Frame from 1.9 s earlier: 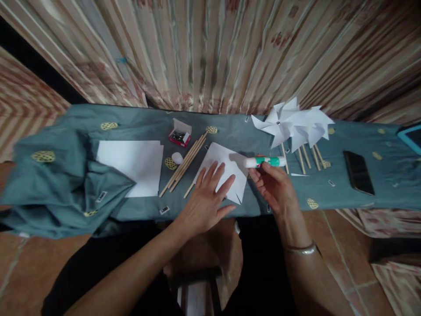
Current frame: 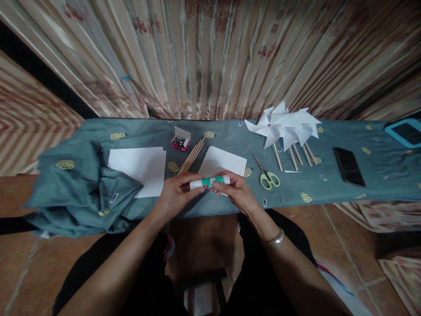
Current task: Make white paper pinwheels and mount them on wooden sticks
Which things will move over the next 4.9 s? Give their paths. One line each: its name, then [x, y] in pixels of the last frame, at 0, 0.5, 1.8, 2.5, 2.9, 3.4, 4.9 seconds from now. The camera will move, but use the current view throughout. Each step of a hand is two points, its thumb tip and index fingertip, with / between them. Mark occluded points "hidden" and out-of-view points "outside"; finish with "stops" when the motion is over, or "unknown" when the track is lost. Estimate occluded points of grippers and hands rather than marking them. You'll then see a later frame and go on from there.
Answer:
green and white glue stick: [214, 182] [173, 162] stops
white glue stick cap: [196, 184] [159, 170] stops
left hand: [207, 189]/[205, 180] [165, 170]/[163, 165] [220, 191]/[227, 182] [220, 190]/[225, 185] [220, 189]/[224, 185] [220, 189]/[224, 186] [220, 189]/[221, 188]
right hand: [212, 184]/[214, 180] [239, 184]/[234, 178] [229, 179]/[229, 179] [225, 177]/[226, 179] [226, 176]/[226, 178] [225, 176]/[226, 178] [229, 178]/[220, 172]

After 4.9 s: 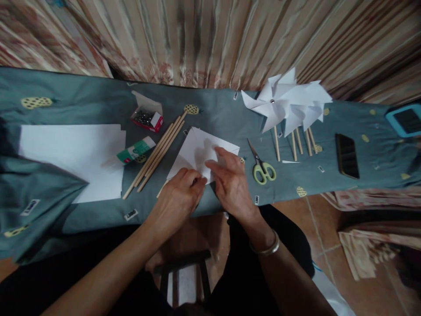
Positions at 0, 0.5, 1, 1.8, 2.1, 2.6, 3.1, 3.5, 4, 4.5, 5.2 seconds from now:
white pinwheel paper: [203, 161] [212, 161] [218, 168] stops
left hand: [202, 187]/[205, 184] [197, 179]/[201, 178] [213, 185]/[216, 177] [211, 199]/[214, 201] [213, 201]/[223, 188] [214, 197]/[220, 192] [215, 196]/[220, 192] [214, 196]/[219, 193] [215, 197]/[218, 193] [215, 198]/[219, 195] [209, 192]/[212, 192]
right hand: [215, 172]/[204, 163] [243, 161]/[243, 152] [239, 187]/[242, 179] [233, 191]/[230, 186] [230, 185]/[227, 185] [226, 182]/[225, 183] [227, 182]/[226, 184] [226, 182]/[225, 184] [226, 184]/[216, 172] [221, 186]/[211, 174] [239, 163]/[237, 147]

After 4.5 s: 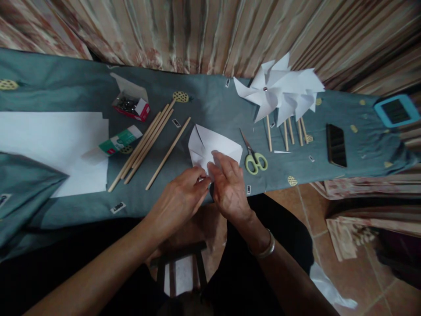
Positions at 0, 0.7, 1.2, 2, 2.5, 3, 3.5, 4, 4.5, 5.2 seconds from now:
white pinwheel paper: [211, 157] [212, 159] [208, 163] [206, 165] [204, 164] [202, 164] stops
left hand: [206, 189]/[210, 187] [200, 184]/[204, 183] [184, 169]/[196, 164] [200, 194]/[204, 193] [199, 194]/[207, 184] [199, 193]/[204, 190] [199, 193]/[203, 191] [199, 192]/[203, 189] [200, 192]/[203, 192] [198, 193]/[200, 191]
right hand: [212, 177]/[202, 165] [230, 154]/[229, 138] [232, 172]/[233, 164] [226, 190]/[218, 181] [211, 176]/[210, 177] [208, 174]/[207, 175] [206, 174]/[206, 176] [207, 174]/[199, 168] [207, 179]/[194, 168] [208, 180]/[198, 170]

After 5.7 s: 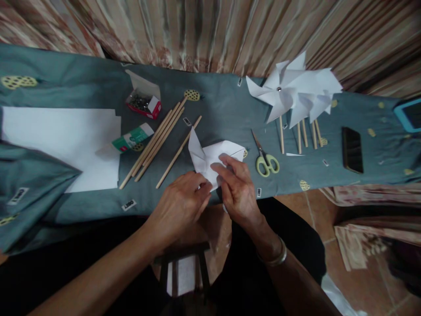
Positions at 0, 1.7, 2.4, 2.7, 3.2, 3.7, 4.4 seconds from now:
white pinwheel paper: [210, 162] [220, 163] [224, 166] [223, 165] [222, 164] stops
left hand: [207, 192]/[210, 191] [200, 167]/[206, 166] [223, 196]/[222, 185] [221, 194]/[220, 192] [220, 195]/[220, 195] [217, 194]/[230, 186] [220, 191]/[226, 186]
right hand: [225, 178]/[210, 167] [246, 177]/[245, 171] [245, 180]/[247, 177] [257, 178]/[253, 175] [241, 184]/[239, 183] [231, 172]/[231, 173] [233, 179]/[229, 174]

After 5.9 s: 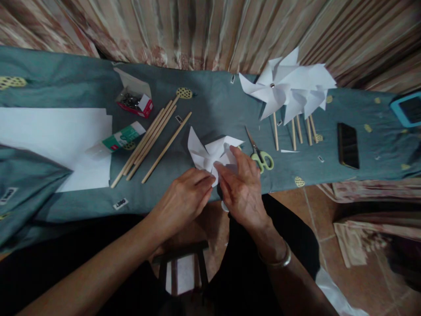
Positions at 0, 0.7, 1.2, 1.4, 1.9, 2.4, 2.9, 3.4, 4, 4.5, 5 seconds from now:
left hand: [212, 189]/[217, 185] [211, 188]/[217, 184] [202, 171]/[208, 166] [203, 170]/[208, 167] [207, 170]/[209, 167] [207, 171]/[212, 166] [209, 172]/[214, 168] [206, 167]/[211, 165] [178, 164]/[184, 148] [170, 161]/[174, 151] [175, 148]/[200, 157]
right hand: [221, 178]/[212, 165] [217, 177]/[210, 166] [218, 172]/[205, 161] [218, 174]/[205, 166] [214, 173]/[205, 165] [224, 175]/[210, 165] [226, 174]/[211, 165] [223, 178]/[211, 165] [215, 171]/[211, 167] [216, 168]/[211, 164] [211, 172]/[204, 168]

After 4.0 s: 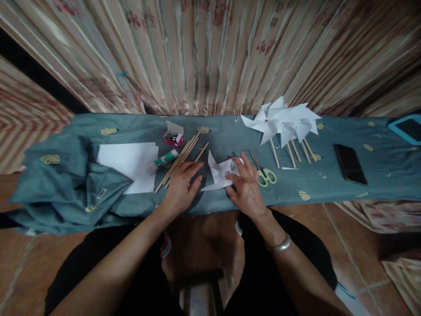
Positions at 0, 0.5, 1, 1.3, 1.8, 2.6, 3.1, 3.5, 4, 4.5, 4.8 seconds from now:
white pinwheel paper: [223, 175] [223, 173] [220, 175] [221, 178] [219, 178] [215, 176] [216, 176] [216, 177] [199, 167] [107, 133] [98, 129]
left hand: [201, 176]/[205, 165] [197, 173]/[199, 167] [199, 165]/[216, 172] [213, 171]/[219, 175] [222, 177]/[221, 181] [221, 179]/[215, 176] [222, 179]/[216, 175] [221, 182]/[215, 177] [203, 170]/[195, 165] [114, 134]/[105, 129] [104, 131]/[94, 127]
right hand: [228, 183]/[225, 180] [229, 180]/[225, 178] [225, 183]/[220, 180] [227, 185]/[223, 184] [226, 192]/[220, 184] [220, 204]/[215, 180] [221, 205]/[216, 180] [222, 205]/[216, 182] [231, 184]/[228, 166] [207, 169]/[202, 167] [182, 140]/[175, 140]

